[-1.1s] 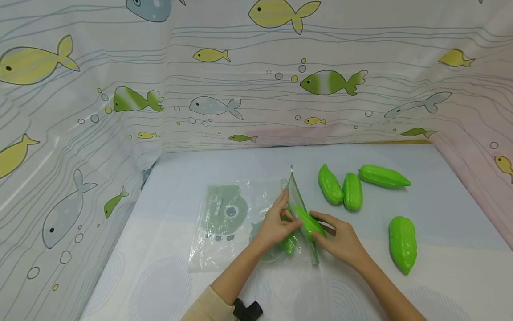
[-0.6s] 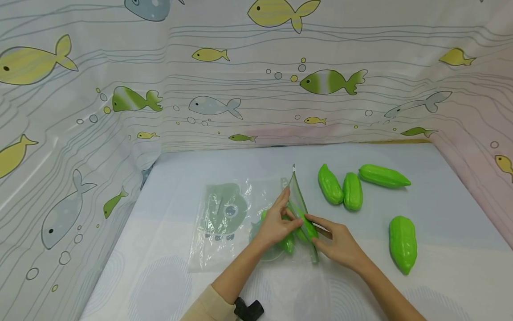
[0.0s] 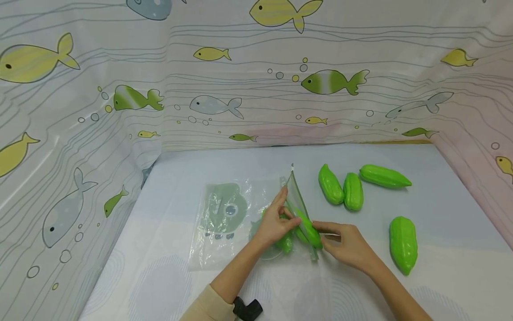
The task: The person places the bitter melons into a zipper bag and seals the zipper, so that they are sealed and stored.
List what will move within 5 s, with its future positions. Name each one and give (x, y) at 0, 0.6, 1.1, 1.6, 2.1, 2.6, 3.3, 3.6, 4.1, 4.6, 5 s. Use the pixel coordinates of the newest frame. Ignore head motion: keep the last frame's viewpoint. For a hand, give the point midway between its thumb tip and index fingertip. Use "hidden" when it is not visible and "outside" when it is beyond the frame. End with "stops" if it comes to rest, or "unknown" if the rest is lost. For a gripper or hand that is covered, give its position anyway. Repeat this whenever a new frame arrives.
green bitter melon: (305, 229) (295, 229) (284, 234) stops
right hand: (314, 233) (310, 235) (303, 241) (300, 238) (308, 233) (324, 230) (338, 228) (341, 229) (352, 229) (357, 230) (360, 231)

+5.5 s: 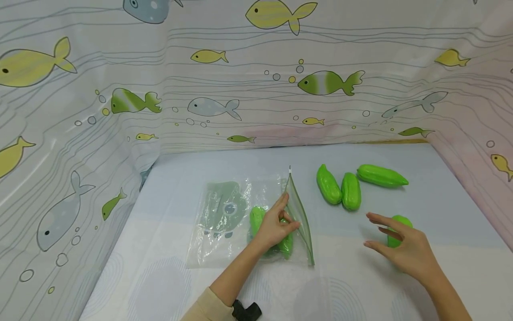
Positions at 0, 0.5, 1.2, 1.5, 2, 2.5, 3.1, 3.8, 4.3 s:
green bitter melon: (401, 240) (401, 240) (401, 240) (404, 243) (412, 243) (416, 244) (416, 245) (414, 244) (406, 241)
right hand: (365, 232) (370, 233) (379, 234) (387, 236) (401, 239) (411, 242) (416, 245) (413, 245) (405, 244)

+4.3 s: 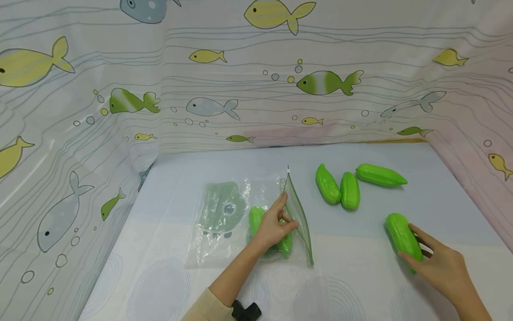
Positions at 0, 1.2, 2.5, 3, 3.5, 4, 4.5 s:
green bitter melon: (404, 241) (373, 218) (341, 212) (334, 213) (327, 215) (317, 218) (310, 221)
right hand: (403, 243) (372, 225) (341, 217) (334, 219) (327, 221) (315, 224) (310, 226)

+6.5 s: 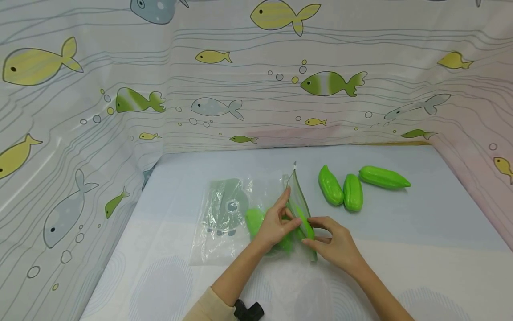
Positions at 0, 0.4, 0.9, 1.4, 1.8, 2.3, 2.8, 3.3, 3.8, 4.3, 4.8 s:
green bitter melon: (302, 224) (292, 232) stops
right hand: (301, 232) (296, 238) (299, 234) (308, 228) (313, 224) (321, 221) (335, 212) (341, 207) (344, 204) stops

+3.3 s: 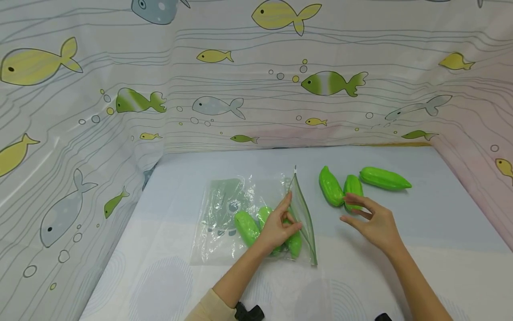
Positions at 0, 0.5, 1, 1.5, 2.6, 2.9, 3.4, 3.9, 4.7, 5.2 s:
right hand: (341, 208) (344, 205) (347, 204) (346, 204) (349, 201) (348, 199) (349, 196) (351, 196) (358, 199) (362, 201)

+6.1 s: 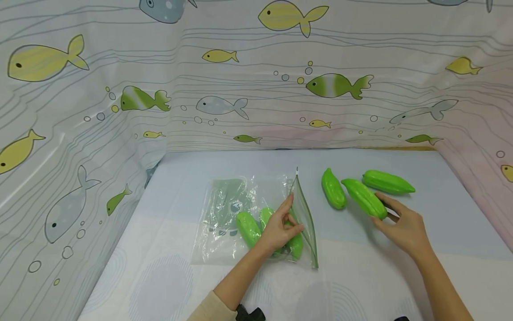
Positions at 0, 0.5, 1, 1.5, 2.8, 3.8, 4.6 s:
green bitter melon: (365, 199) (355, 203) (347, 205) (344, 206) (333, 211) (319, 216) (320, 213)
right hand: (370, 208) (362, 212) (354, 214) (350, 215) (342, 219) (325, 225) (327, 223)

